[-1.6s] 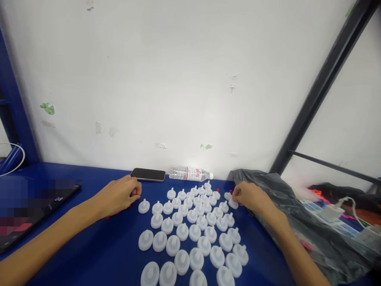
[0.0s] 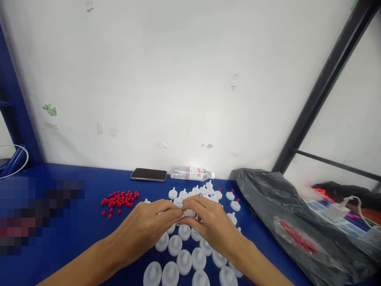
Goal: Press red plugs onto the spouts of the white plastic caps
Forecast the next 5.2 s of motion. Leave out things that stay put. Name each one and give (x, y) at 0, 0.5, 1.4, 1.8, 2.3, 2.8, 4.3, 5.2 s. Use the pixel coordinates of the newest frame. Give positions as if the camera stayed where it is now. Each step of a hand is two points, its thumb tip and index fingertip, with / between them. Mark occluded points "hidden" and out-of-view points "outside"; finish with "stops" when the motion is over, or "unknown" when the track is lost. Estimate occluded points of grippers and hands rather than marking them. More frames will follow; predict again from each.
white plastic spout cap: (189, 213) (187, 212) (174, 227) (176, 221) (233, 203) (227, 205) stops
white plastic spout cap: hidden hidden hidden hidden hidden hidden (190, 213) (181, 219)
small red plug: (174, 203) (181, 215) hidden hidden (231, 194) hidden hidden hidden
small red plug: hidden hidden hidden hidden hidden hidden (181, 213) (181, 227)
left hand: (174, 216)/(183, 216) (180, 214)/(182, 220) (177, 247)/(185, 238) (182, 227)/(188, 216) (143, 183)/(144, 187) (140, 191)/(138, 196) (177, 213)/(182, 214) (186, 236)/(187, 194)
right hand: (179, 218)/(181, 213) (184, 214)/(178, 203) (176, 232)/(172, 234) (181, 226)/(178, 225) (228, 193)/(228, 195) (229, 202)/(227, 205) (186, 215)/(182, 214) (186, 222)/(180, 227)

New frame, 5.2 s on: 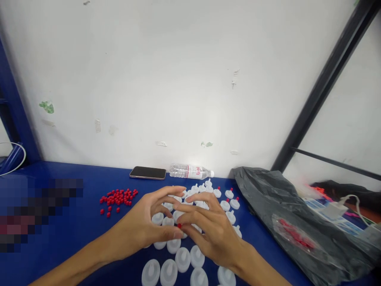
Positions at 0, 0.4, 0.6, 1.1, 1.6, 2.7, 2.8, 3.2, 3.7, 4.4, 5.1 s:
white plastic spout cap: (179, 217) (174, 228) (173, 229) (219, 185) (214, 193) hidden hidden hidden hidden (213, 200) (213, 200)
white plastic spout cap: hidden hidden hidden hidden hidden hidden (210, 188) (192, 200) (186, 208) (176, 226) (179, 224)
small red plug: (179, 226) (200, 200) (206, 192) (217, 179) (215, 189) hidden hidden hidden hidden (215, 195) (215, 195)
small red plug: hidden hidden hidden hidden hidden (147, 182) hidden hidden hidden (176, 234) (182, 220)
left hand: (184, 234)/(186, 192) (184, 249)/(188, 238) (184, 250)/(186, 241) (147, 179)/(149, 181) (140, 188)/(138, 193) (147, 183)/(149, 186) (150, 182)/(152, 184) (166, 197)/(170, 195) (172, 210)/(180, 207) (184, 248)/(189, 227) (179, 210)/(184, 218)
right hand: (184, 220)/(179, 225) (180, 227)/(174, 235) (180, 229)/(173, 237) (213, 180)/(215, 182) (212, 191)/(211, 192) (210, 187)/(207, 194) (209, 186)/(207, 188) (194, 204)/(187, 201) (188, 215)/(184, 214) (187, 221)/(183, 236) (182, 219)/(180, 216)

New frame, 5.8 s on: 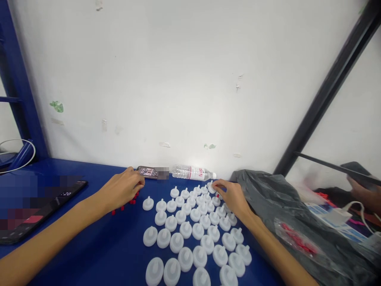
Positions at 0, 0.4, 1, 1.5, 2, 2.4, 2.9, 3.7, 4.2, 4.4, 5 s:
white plastic spout cap: hidden hidden hidden (193, 204) (187, 211) (176, 222) (179, 224) (229, 198) hidden hidden hidden
small red plug: hidden hidden hidden (174, 193) (179, 209) (178, 224) (180, 227) hidden hidden hidden hidden
left hand: (142, 184)/(141, 191) (139, 191)/(136, 196) (149, 184)/(148, 189) (173, 192)/(174, 195) (182, 209)/(181, 210) (182, 234)/(193, 224) (186, 229)/(193, 223) (142, 194)/(140, 196) (141, 189)/(137, 197) (139, 194)/(133, 199) (152, 185)/(149, 190)
right hand: (215, 186)/(212, 189) (214, 186)/(209, 187) (214, 183)/(208, 184) (192, 208)/(188, 202) (187, 219)/(181, 216) (182, 229)/(176, 232) (186, 222)/(179, 221) (224, 192)/(227, 194) (211, 188)/(206, 190) (210, 190)/(203, 191) (207, 188)/(202, 187)

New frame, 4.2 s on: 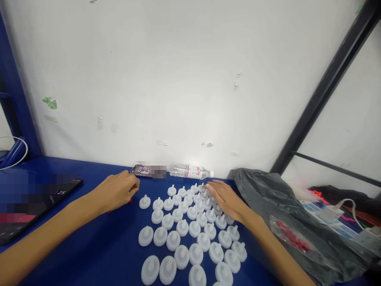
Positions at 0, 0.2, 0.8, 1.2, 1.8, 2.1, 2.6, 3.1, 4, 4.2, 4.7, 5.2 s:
white plastic spout cap: hidden hidden (202, 184) (188, 205) (180, 212) (178, 217) (201, 200) (244, 223) (239, 226) stops
white plastic spout cap: hidden hidden hidden hidden hidden hidden hidden hidden (225, 201) (217, 192) (186, 212) (182, 215)
small red plug: hidden hidden hidden (172, 194) (178, 218) (177, 226) (200, 198) (245, 215) (242, 220) stops
small red plug: hidden hidden hidden hidden hidden hidden hidden hidden hidden hidden (178, 206) (181, 224)
left hand: (138, 188)/(134, 195) (136, 193)/(130, 198) (149, 184)/(146, 189) (171, 194)/(173, 196) (183, 225)/(185, 192) (184, 239)/(194, 222) (174, 194)/(178, 206) (129, 192)/(128, 199) (137, 190)/(132, 195) (154, 184)/(151, 187) (179, 204)/(176, 210) (189, 230)/(185, 199)
right hand: (208, 187)/(203, 188) (207, 189)/(200, 190) (205, 186)/(199, 185) (189, 207)/(185, 205) (188, 216)/(181, 227) (184, 224)/(179, 236) (198, 202)/(193, 198) (245, 226)/(247, 219) (228, 198)/(232, 201) (219, 188)/(223, 193) (178, 224)/(183, 209) (185, 220)/(180, 223)

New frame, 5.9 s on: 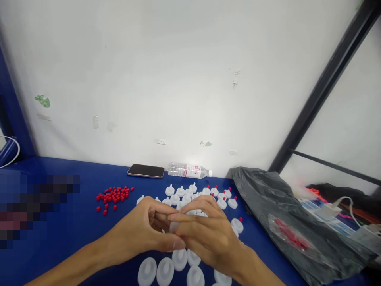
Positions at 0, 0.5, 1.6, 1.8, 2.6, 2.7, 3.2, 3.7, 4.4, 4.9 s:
white plastic spout cap: (175, 227) (232, 208) (229, 215) stops
white plastic spout cap: hidden hidden (217, 193) (209, 196) (189, 212) (189, 212) (189, 213) (184, 220) (186, 219) (220, 207)
small red plug: (217, 208) (231, 201) (232, 210) stops
small red plug: hidden hidden hidden hidden (179, 209) (178, 210) (180, 215) (181, 229) (190, 223) (221, 200)
left hand: (187, 249)/(185, 243) (141, 180)/(141, 185) (140, 186)/(137, 191) (162, 185)/(161, 189) (178, 210)/(180, 214) (178, 210)/(179, 212) (181, 214)/(180, 219) (187, 235)/(184, 195) (183, 222)/(184, 227) (138, 178)/(134, 184)
right hand: (179, 230)/(172, 235) (229, 208)/(231, 207) (218, 191)/(218, 195) (206, 198)/(204, 197) (182, 222)/(183, 209) (181, 222)/(183, 209) (183, 221)/(183, 211) (184, 225)/(182, 225) (191, 218)/(189, 219) (218, 204)/(221, 206)

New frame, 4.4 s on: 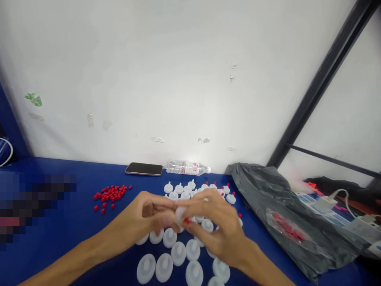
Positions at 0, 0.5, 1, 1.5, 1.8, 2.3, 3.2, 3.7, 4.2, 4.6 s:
white plastic spout cap: (182, 216) (218, 203) (215, 207) stops
white plastic spout cap: hidden (218, 218) (218, 217) (218, 196) (206, 195) (187, 217) (175, 238) (217, 198) (218, 217) (217, 220)
small red plug: (186, 220) (219, 196) hidden hidden hidden hidden hidden hidden hidden (217, 202)
small red plug: hidden hidden hidden hidden hidden hidden hidden (217, 190) (218, 204) (219, 214)
left hand: (179, 219)/(182, 224) (135, 177)/(132, 182) (131, 182)/(130, 187) (131, 182)/(131, 189) (143, 176)/(145, 175) (170, 216)/(179, 217) (191, 264)/(185, 258) (142, 178)/(143, 179) (128, 183)/(125, 187) (127, 184)/(126, 192)
right hand: (188, 215)/(186, 216) (216, 201)/(219, 203) (218, 216)/(220, 212) (218, 194)/(222, 197) (201, 199)/(202, 194) (178, 234)/(183, 212) (182, 236)/(175, 244) (212, 195)/(217, 198) (220, 213)/(221, 211) (233, 226)/(235, 226)

